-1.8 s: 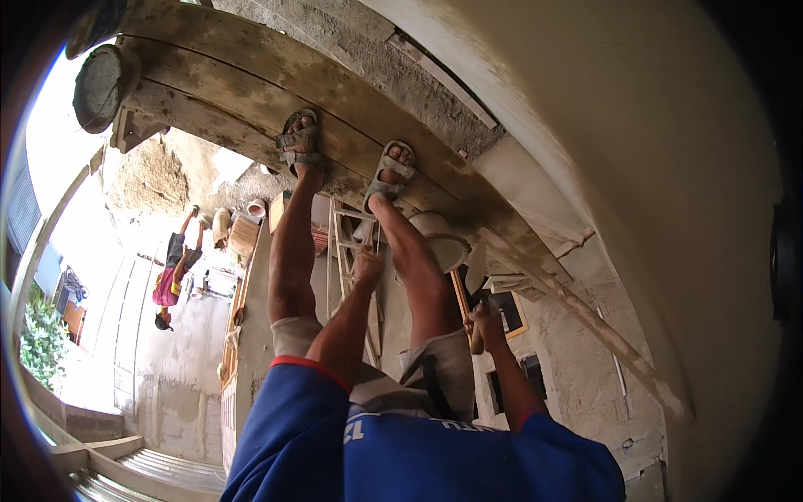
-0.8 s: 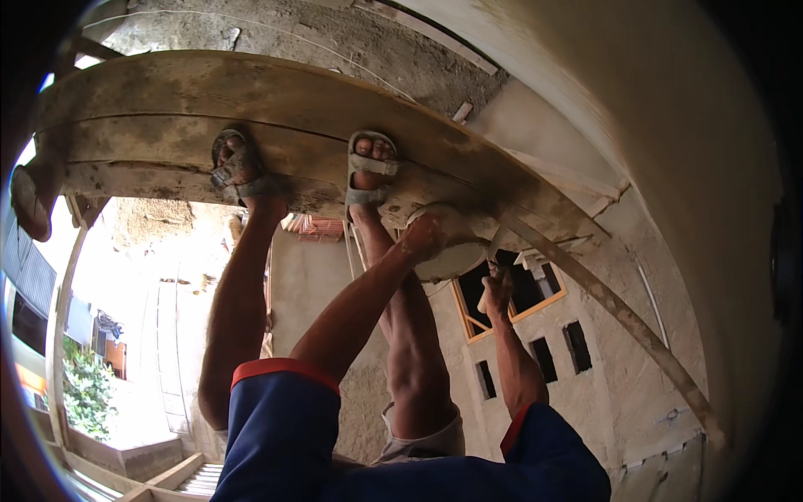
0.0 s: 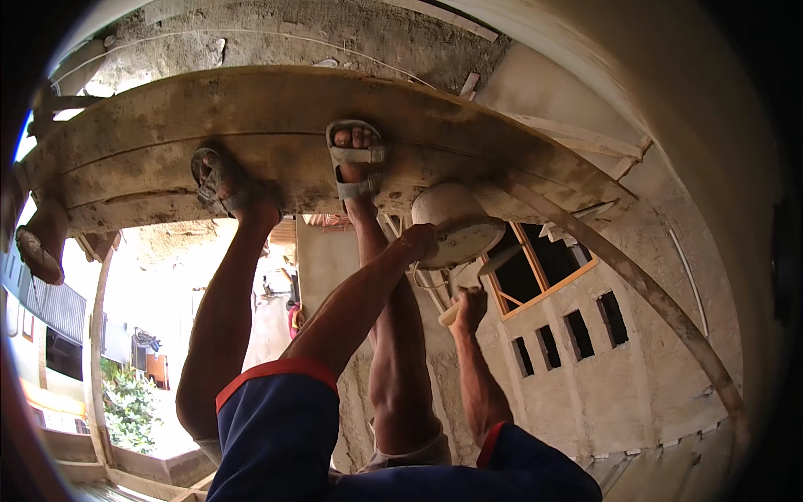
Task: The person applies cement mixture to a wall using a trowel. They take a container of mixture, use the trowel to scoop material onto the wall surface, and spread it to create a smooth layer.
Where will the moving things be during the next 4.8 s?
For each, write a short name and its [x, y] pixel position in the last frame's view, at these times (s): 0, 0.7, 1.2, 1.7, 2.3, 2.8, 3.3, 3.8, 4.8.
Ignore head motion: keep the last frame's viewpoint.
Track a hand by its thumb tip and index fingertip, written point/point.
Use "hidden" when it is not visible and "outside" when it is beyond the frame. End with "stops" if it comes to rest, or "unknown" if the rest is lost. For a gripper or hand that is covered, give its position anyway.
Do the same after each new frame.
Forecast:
wooden-handled pointed trowel: [457, 286] [483, 298] [491, 294] [504, 309] [60, 314] [60, 307] [45, 212] [68, 208] [58, 244]
mortar-coated bucket of cement mix: [455, 227] [447, 222] [437, 236] [341, 238] [72, 253] stops
left hand: [431, 245]/[427, 241] [446, 263]/[443, 240] [418, 242]/[415, 217] [371, 314]/[339, 265] [268, 297]/[254, 268] [193, 306]/[201, 267] [123, 269]/[140, 243] [111, 271]/[123, 258] [138, 269]/[146, 228]
right hand: [459, 287]/[465, 285] [469, 294]/[461, 293] [473, 286]/[480, 288] [457, 340]/[461, 307] [88, 340]/[78, 325] [75, 317]/[70, 304] [42, 215]/[32, 200] [67, 211]/[65, 197] [62, 241]/[59, 234]

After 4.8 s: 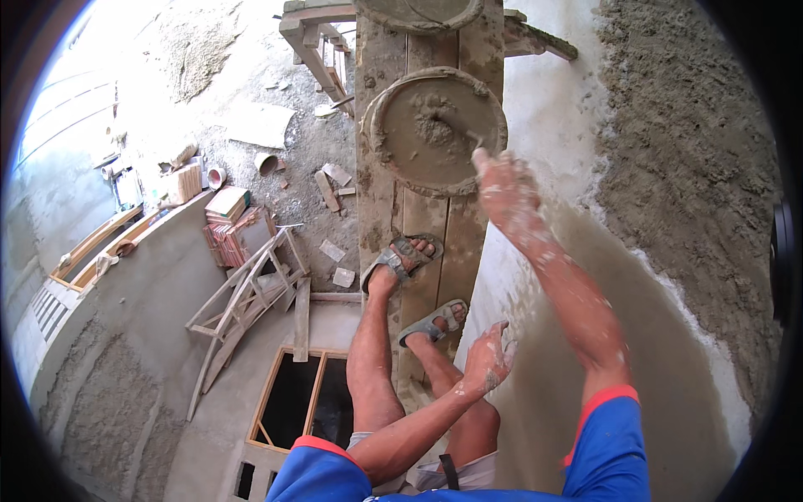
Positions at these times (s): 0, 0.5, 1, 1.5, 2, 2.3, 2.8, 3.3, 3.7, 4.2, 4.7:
wooden-handled pointed trowel: [467, 136] [533, 90] [514, 121] [476, 127] [449, 144] [451, 148] [485, 134] [462, 146] [465, 140] [480, 157] [460, 158]
left hand: [510, 343]/[500, 323] [517, 333]/[507, 315] [519, 331]/[510, 312] [518, 330]/[508, 309] [519, 323]/[510, 305] [523, 324]/[512, 306] [522, 325]/[511, 305] [521, 325]/[512, 306] [514, 323]/[503, 304] [521, 328]/[512, 309] [518, 335]/[509, 312]
right hand: [484, 178]/[482, 161] [548, 140]/[548, 109] [545, 171]/[536, 147] [494, 175]/[491, 160] [457, 193]/[455, 166] [459, 189]/[458, 170] [490, 146]/[492, 145] [479, 189]/[473, 163] [490, 193]/[489, 185] [489, 175]/[497, 164] [472, 184]/[485, 175]

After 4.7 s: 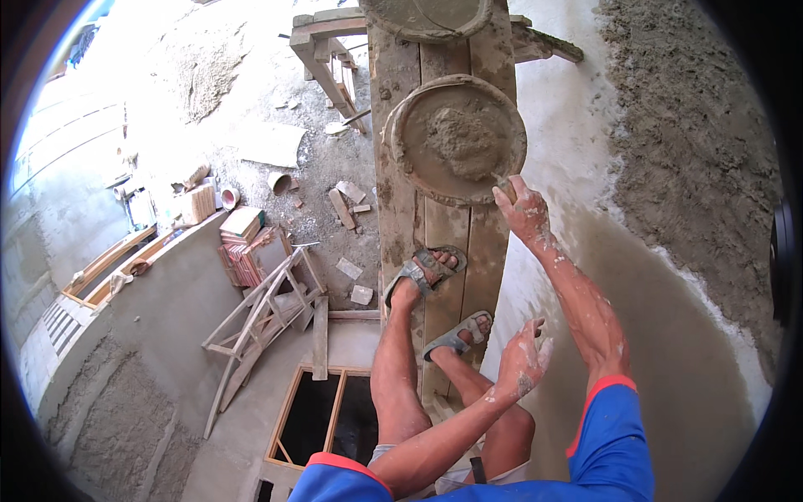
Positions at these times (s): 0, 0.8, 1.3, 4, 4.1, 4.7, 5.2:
wooden-handled pointed trowel: [483, 163] [555, 230] [596, 251] [471, 173] [474, 175] [528, 200] [671, 216]
left hand: [550, 340]/[539, 318] [522, 387]/[529, 356] [519, 381]/[520, 358] [532, 359]/[530, 337] [531, 361]/[529, 338] [533, 375]/[542, 345] [519, 369]/[535, 336]
right hand: [496, 189]/[508, 180] [584, 268]/[585, 250] [603, 293]/[612, 277] [481, 191]/[480, 179] [483, 197]/[482, 183] [547, 237]/[560, 218] [666, 256]/[677, 243]

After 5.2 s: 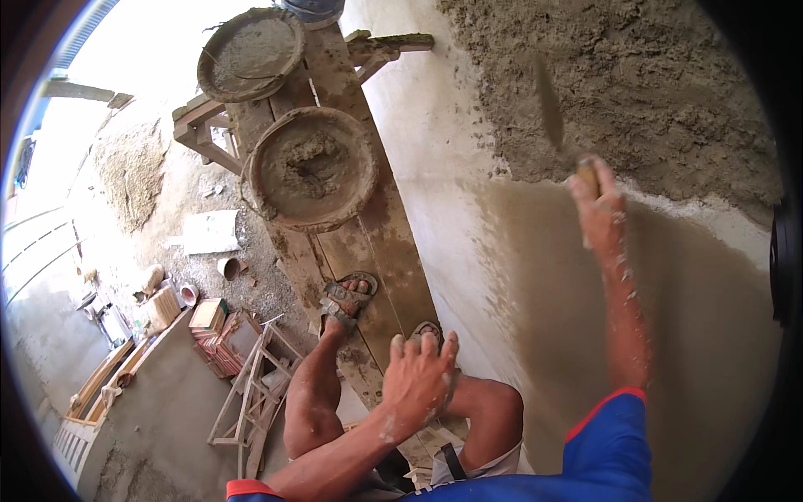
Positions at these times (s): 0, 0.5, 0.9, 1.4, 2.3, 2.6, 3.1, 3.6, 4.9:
wooden-handled pointed trowel: [561, 136] [368, 149] [369, 173] [412, 193] [388, 148] [353, 184] [356, 176] [486, 262] [357, 153]
left hand: [447, 368]/[450, 328] [477, 372]/[474, 342] [476, 366]/[471, 335] [478, 361]/[476, 329] [492, 365]/[486, 338] [477, 362]/[470, 332] [473, 363]/[467, 331] [466, 347]/[459, 315] [480, 361]/[470, 333]
right hand: [575, 179]/[586, 161] [387, 171]/[384, 163] [387, 189]/[386, 173] [461, 241]/[471, 200] [427, 174]/[420, 158] [363, 198]/[362, 190] [381, 201]/[379, 181] [544, 320]/[554, 268] [369, 167]/[369, 160]

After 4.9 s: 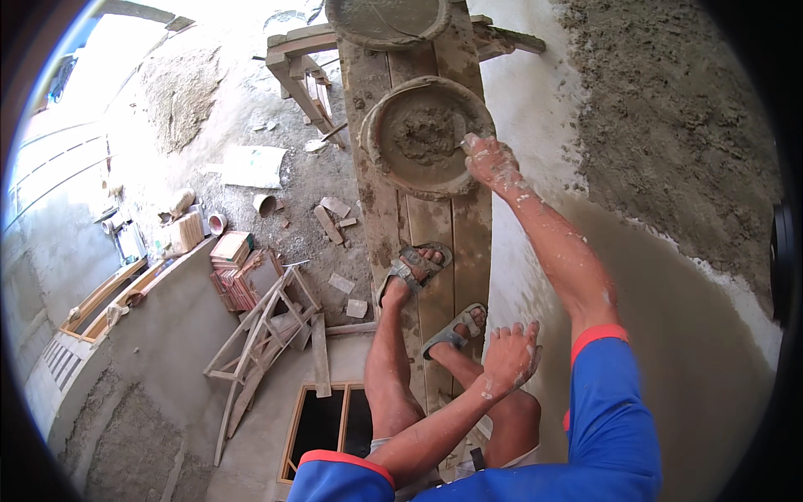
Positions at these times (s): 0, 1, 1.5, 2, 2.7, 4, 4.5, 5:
wooden-handled pointed trowel: [463, 136] [517, 193] [732, 303] [654, 308] [750, 354] [465, 142] [436, 158] [465, 157]
left hand: [534, 349]/[531, 323] [515, 327]/[512, 300] [504, 318]/[517, 291] [509, 338]/[506, 320] [513, 339]/[507, 321] [529, 334]/[519, 311] [526, 336]/[518, 315] [527, 324]/[518, 302]
right hand: [473, 152]/[472, 146] [535, 239]/[551, 211] [726, 352]/[730, 333] [652, 357]/[664, 336] [729, 399]/[747, 386] [483, 163]/[482, 158] [460, 187]/[459, 169] [487, 192]/[489, 171]

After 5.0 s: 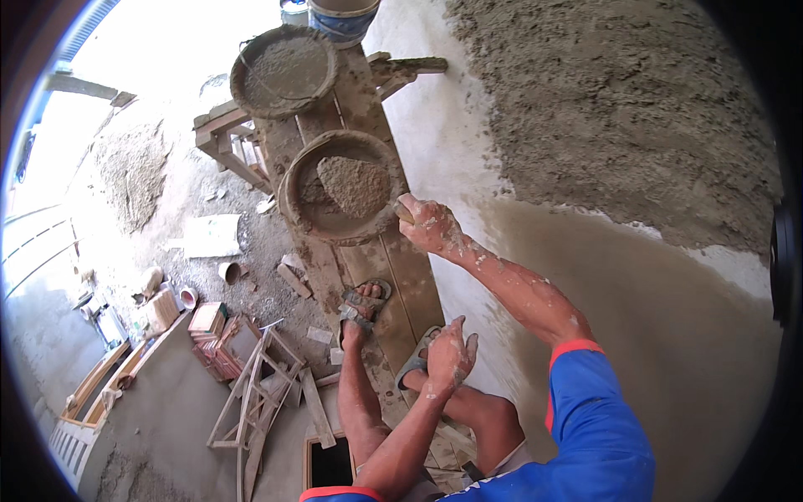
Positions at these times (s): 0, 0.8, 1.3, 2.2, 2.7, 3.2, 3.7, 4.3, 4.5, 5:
wooden-handled pointed trowel: [379, 197] [634, 129] [388, 166] [372, 203] [501, 296] [690, 248] [650, 225] [683, 331] [640, 211] [466, 226]
left hand: [474, 336]/[461, 317] [479, 329]/[469, 309] [483, 346]/[473, 330] [471, 343]/[461, 321] [478, 320]/[468, 298] [475, 327]/[466, 308] [470, 326]/[461, 307] [475, 317]/[464, 297] [475, 318]/[464, 297] [481, 334]/[468, 317]
right hand: [405, 224]/[404, 204] [641, 160]/[647, 144] [424, 189]/[419, 175] [398, 225]/[393, 205] [562, 323]/[564, 275] [691, 290]/[703, 260] [654, 265]/[664, 245] [707, 386]/[738, 328] [676, 285]/[658, 250] [517, 255]/[508, 225]

